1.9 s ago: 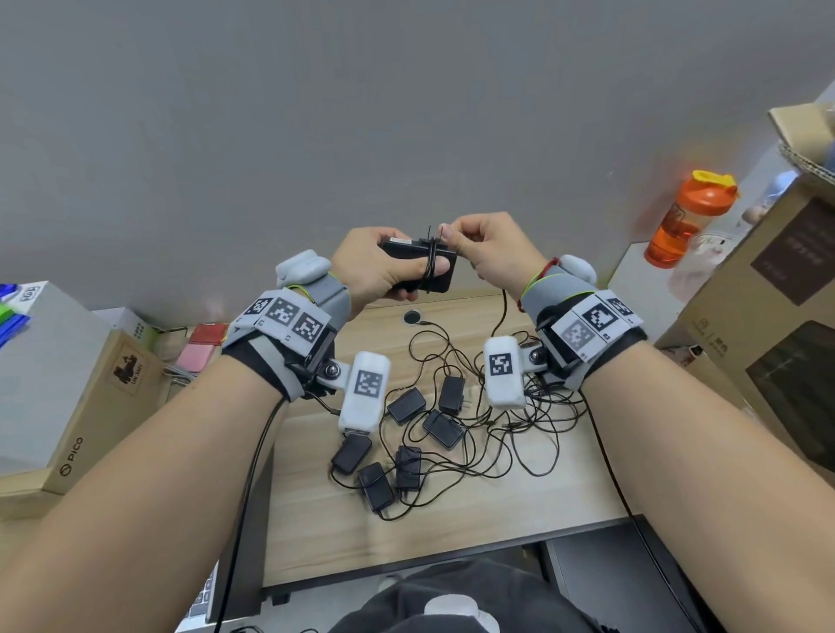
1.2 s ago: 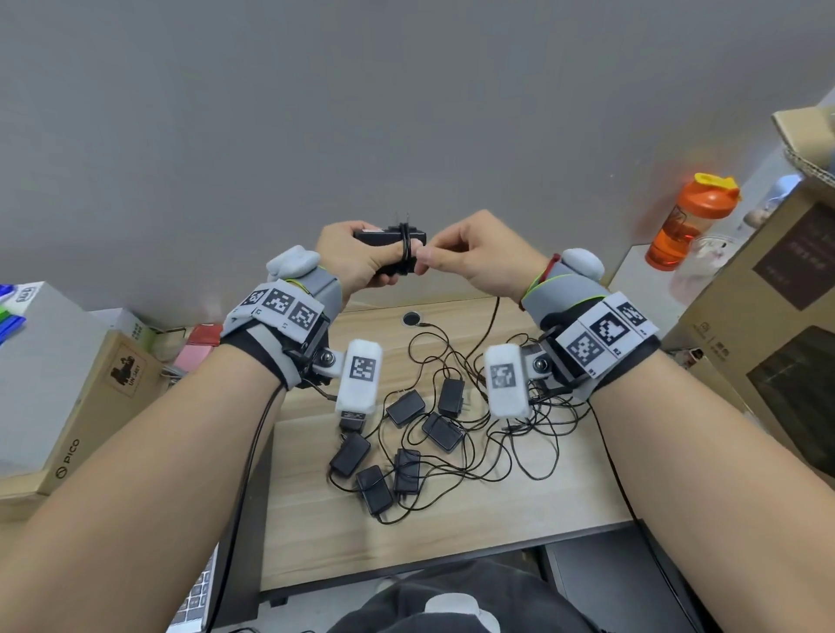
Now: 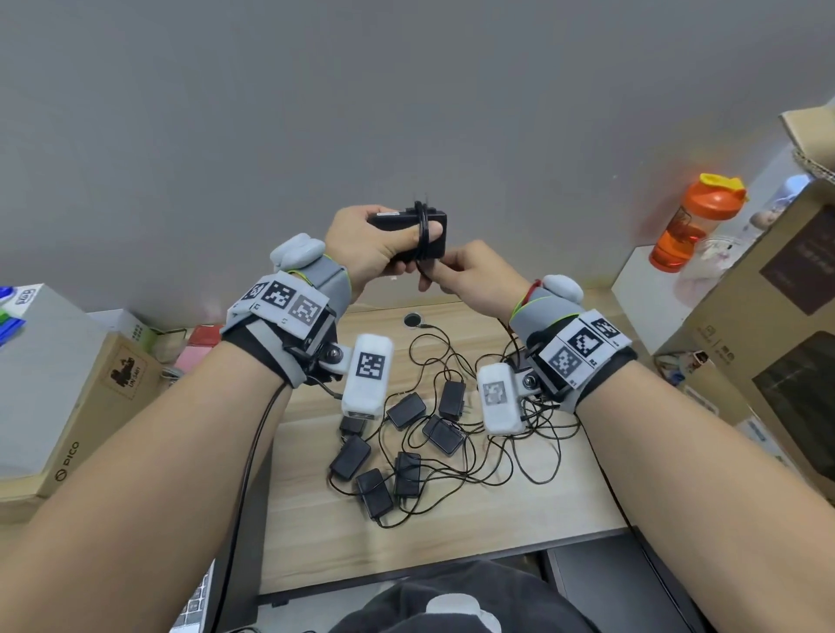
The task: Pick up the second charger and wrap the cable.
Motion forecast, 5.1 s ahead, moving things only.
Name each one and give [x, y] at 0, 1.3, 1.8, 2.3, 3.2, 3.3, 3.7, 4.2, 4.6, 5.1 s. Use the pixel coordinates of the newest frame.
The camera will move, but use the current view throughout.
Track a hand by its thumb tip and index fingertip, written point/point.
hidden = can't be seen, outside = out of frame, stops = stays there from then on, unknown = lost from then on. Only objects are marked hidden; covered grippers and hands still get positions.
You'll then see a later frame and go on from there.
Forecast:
black charger with cable (second): [414, 234] [423, 220] [388, 239] [400, 257] [397, 240] [393, 238] [393, 244] [406, 248] [409, 249] [399, 256]
left hand: [437, 227]/[412, 228] [444, 210]/[410, 216] [408, 229]/[373, 231] [417, 252]/[389, 244] [411, 255]/[401, 223] [405, 249]/[393, 225] [399, 253]/[388, 234] [411, 253]/[398, 235] [408, 244]/[411, 245] [414, 211]/[398, 247]
right hand: [421, 261]/[422, 290] [435, 242]/[435, 269] [415, 260]/[416, 282] [417, 248]/[422, 249] [417, 244]/[426, 239] [419, 239]/[426, 226] [410, 261]/[422, 241] [415, 260]/[426, 254] [428, 238]/[431, 226] [420, 250]/[424, 235]

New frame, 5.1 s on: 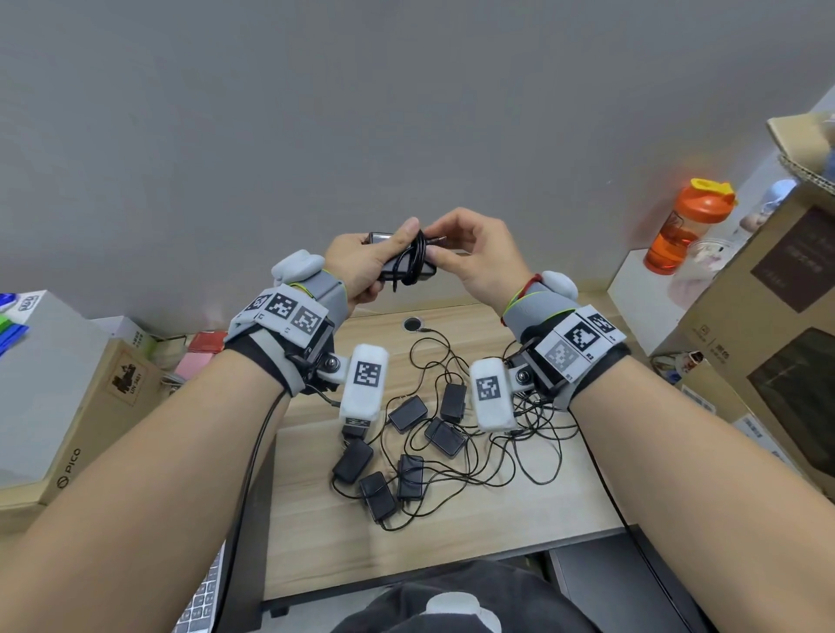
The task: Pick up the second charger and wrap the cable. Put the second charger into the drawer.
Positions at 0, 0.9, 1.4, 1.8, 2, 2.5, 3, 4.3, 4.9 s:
black charger with cable (second): [404, 258] [433, 272] [460, 291] [497, 334] [527, 359] [542, 385] [574, 456] [654, 629] outside
left hand: [419, 215]/[403, 250] [443, 255]/[426, 266] [470, 282]/[451, 284] [509, 331]/[488, 329] [547, 354]/[513, 355] [531, 366]/[530, 381] [573, 472]/[554, 442] outside outside
right hand: [424, 252]/[429, 238] [441, 240]/[463, 238] [468, 247]/[491, 248] [499, 298]/[510, 301] [509, 331]/[516, 336] [552, 367]/[533, 378] [563, 456]/[567, 449] outside/[647, 612] [649, 632]/[643, 625]

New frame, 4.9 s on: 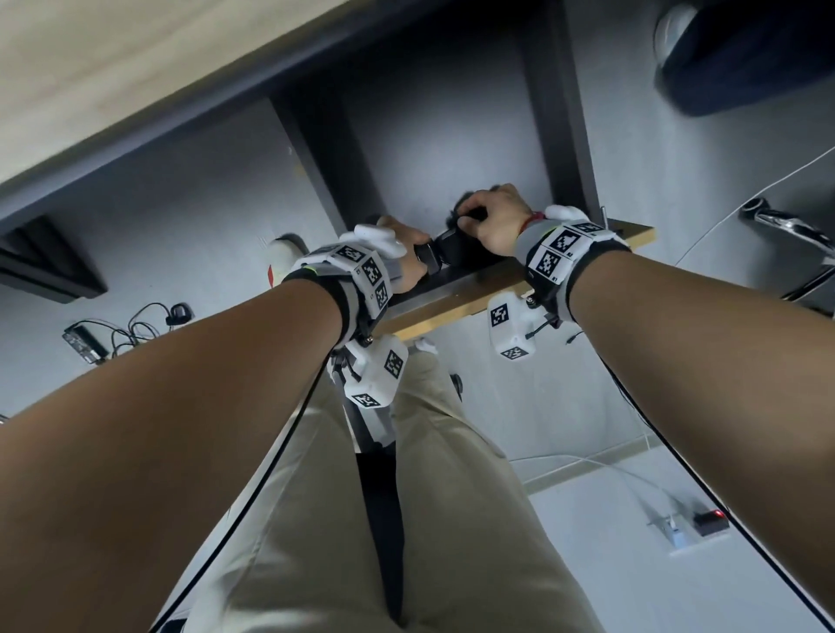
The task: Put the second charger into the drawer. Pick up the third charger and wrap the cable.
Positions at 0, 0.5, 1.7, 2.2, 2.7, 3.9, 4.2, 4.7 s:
black charger with cable (second): [465, 235] [461, 236] [438, 253] stops
left hand: [423, 262]/[423, 237] [419, 260]/[421, 236] outside outside outside unknown

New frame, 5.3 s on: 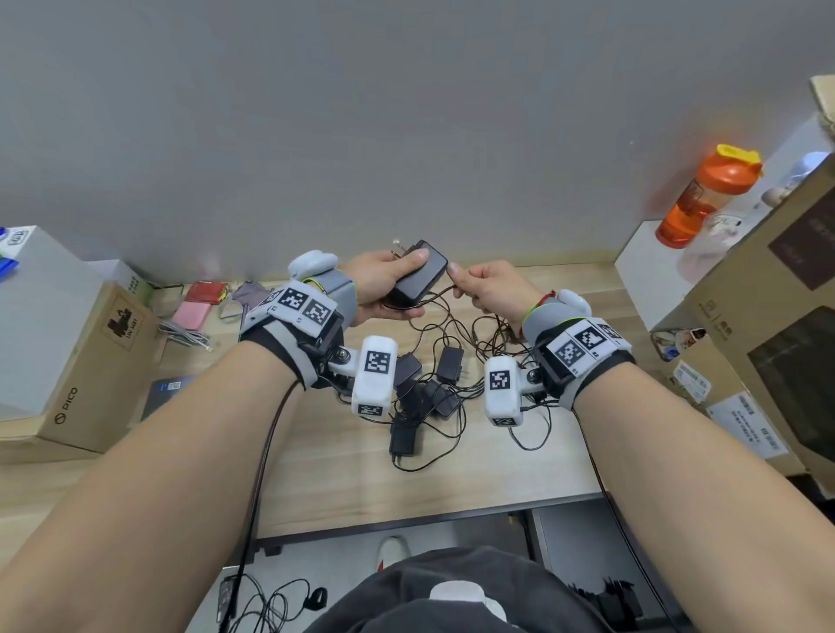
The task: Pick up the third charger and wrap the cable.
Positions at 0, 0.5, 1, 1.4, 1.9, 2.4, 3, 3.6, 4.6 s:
black charger with cable (third): [417, 274] [410, 262] [406, 255] [409, 270] [428, 282] [429, 255] [411, 230] [419, 260] [403, 234]
left hand: [429, 254]/[423, 273] [423, 232]/[423, 255] [423, 229]/[412, 247] [429, 254]/[407, 257] [450, 272]/[433, 275] [447, 240]/[433, 249] [432, 222]/[409, 228] [441, 261]/[409, 253] [425, 227]/[392, 229]
right hand: [447, 261]/[457, 296] [430, 251]/[425, 270] [426, 269]/[428, 288] [430, 245]/[444, 256] [428, 233]/[443, 241] [445, 253]/[438, 261] [425, 262]/[422, 285] [447, 197]/[455, 223] [422, 249]/[421, 265]

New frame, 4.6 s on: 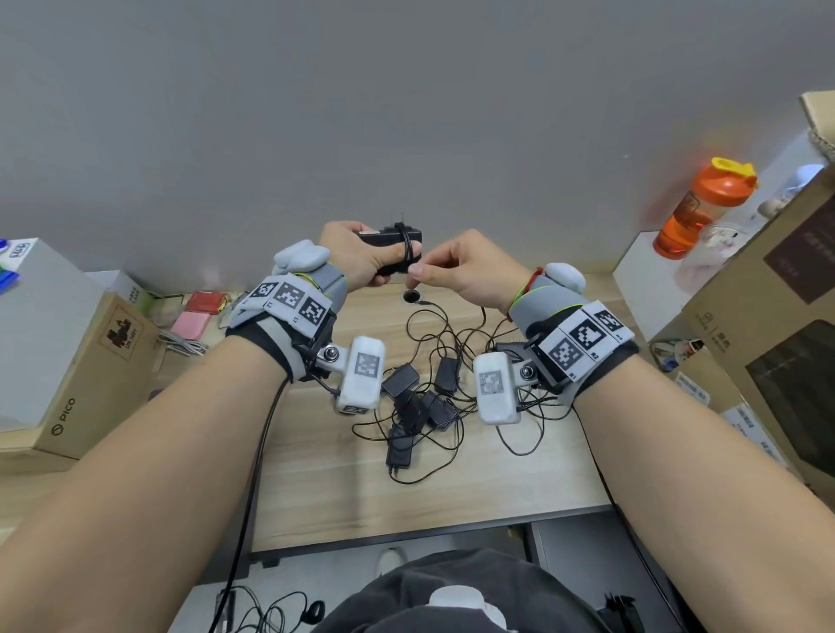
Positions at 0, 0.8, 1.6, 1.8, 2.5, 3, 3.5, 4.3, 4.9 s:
black charger with cable (third): [395, 251] [424, 260] [402, 277] [415, 280] [380, 229] [393, 260] [397, 238] [408, 237] [405, 239]
left hand: [419, 242]/[386, 244] [445, 265]/[416, 255] [425, 280]/[396, 271] [438, 285]/[407, 272] [400, 217]/[366, 227] [408, 264]/[383, 252] [407, 239]/[393, 231] [412, 232]/[399, 224] [400, 221]/[398, 227]
right hand: [415, 264]/[415, 279] [439, 237]/[438, 256] [426, 237]/[426, 247] [428, 224]/[434, 236] [411, 275]/[408, 294] [415, 245]/[404, 245] [409, 239]/[432, 216] [413, 237]/[429, 238] [412, 246]/[422, 217]

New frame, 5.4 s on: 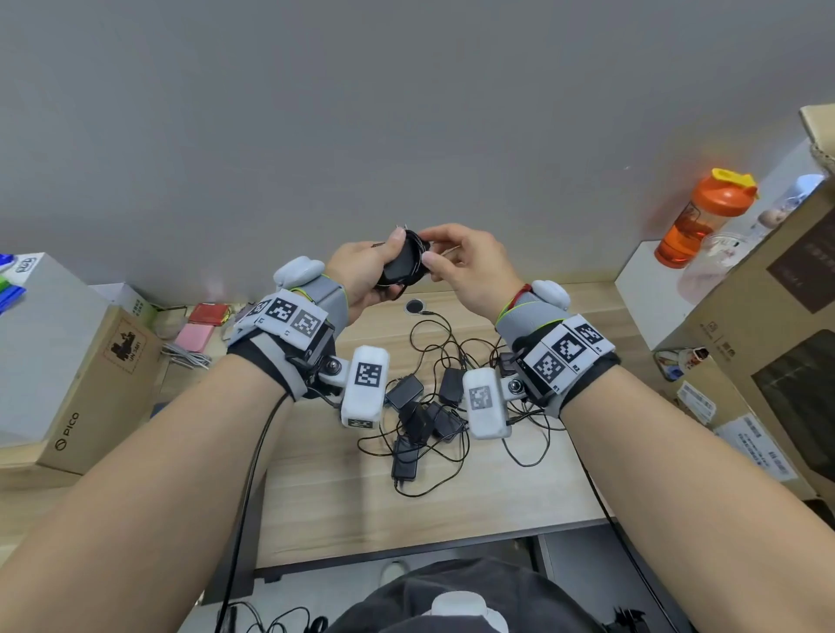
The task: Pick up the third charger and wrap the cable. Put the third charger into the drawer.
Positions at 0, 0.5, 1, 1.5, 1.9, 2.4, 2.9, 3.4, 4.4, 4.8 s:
black charger with cable (third): [402, 260] [403, 270] [410, 283] [413, 293] [480, 340] [557, 399] [667, 532] [681, 609] [672, 618] outside
left hand: [403, 230]/[407, 255] [402, 222]/[392, 269] [414, 246]/[389, 278] [417, 259]/[396, 291] [472, 298]/[473, 332] [544, 382]/[543, 393] [649, 535]/[638, 511] outside/[631, 628] outside/[638, 627] [646, 603]/[644, 604]
right hand: [425, 256]/[418, 241] [425, 263]/[432, 253] [447, 247]/[448, 241] [439, 277]/[419, 276] [484, 328]/[480, 326] [550, 392]/[556, 386] [663, 527]/[663, 505] [684, 614]/[687, 595] [680, 626]/[678, 610] [667, 594]/[657, 595]

